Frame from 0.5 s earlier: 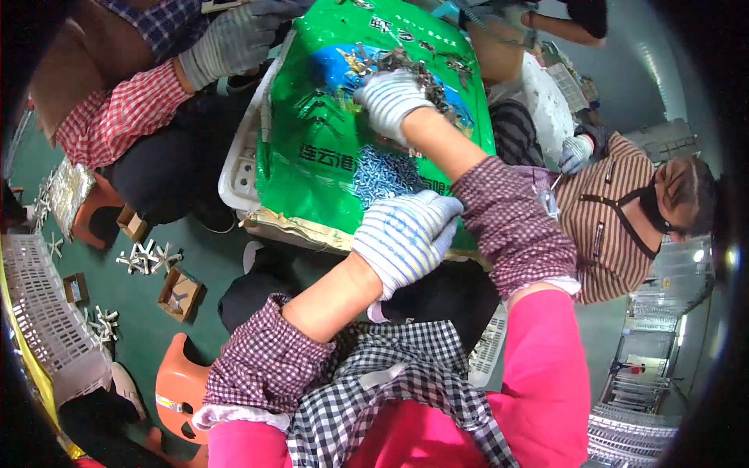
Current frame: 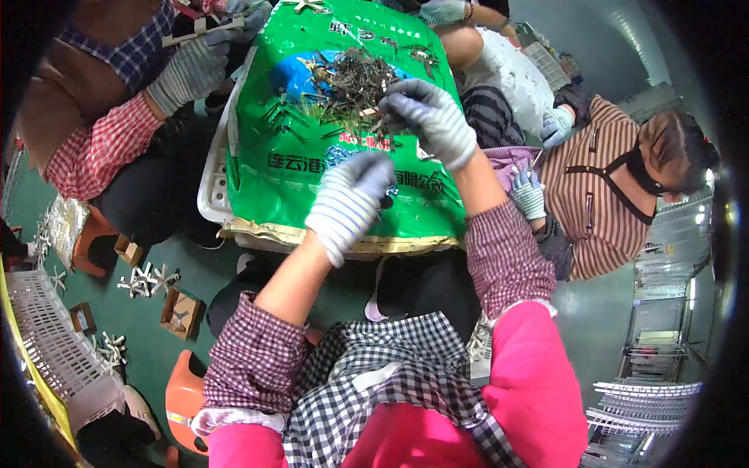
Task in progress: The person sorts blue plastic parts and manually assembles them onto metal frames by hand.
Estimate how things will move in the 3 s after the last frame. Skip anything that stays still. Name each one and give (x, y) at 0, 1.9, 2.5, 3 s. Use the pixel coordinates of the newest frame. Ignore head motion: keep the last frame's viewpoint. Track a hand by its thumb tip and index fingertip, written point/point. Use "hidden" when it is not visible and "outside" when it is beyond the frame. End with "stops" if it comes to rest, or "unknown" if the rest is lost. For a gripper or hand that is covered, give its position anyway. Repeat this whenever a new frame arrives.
dark metal frame assembly: (384, 199) (353, 181) (368, 189) (381, 190)
left hand: (389, 161)/(389, 160) (353, 153)/(350, 150) (371, 162)/(368, 163) (374, 163)/(382, 162)
right hand: (393, 101)/(387, 94) (388, 178)/(390, 171) (387, 169)/(386, 155) (390, 172)/(385, 162)

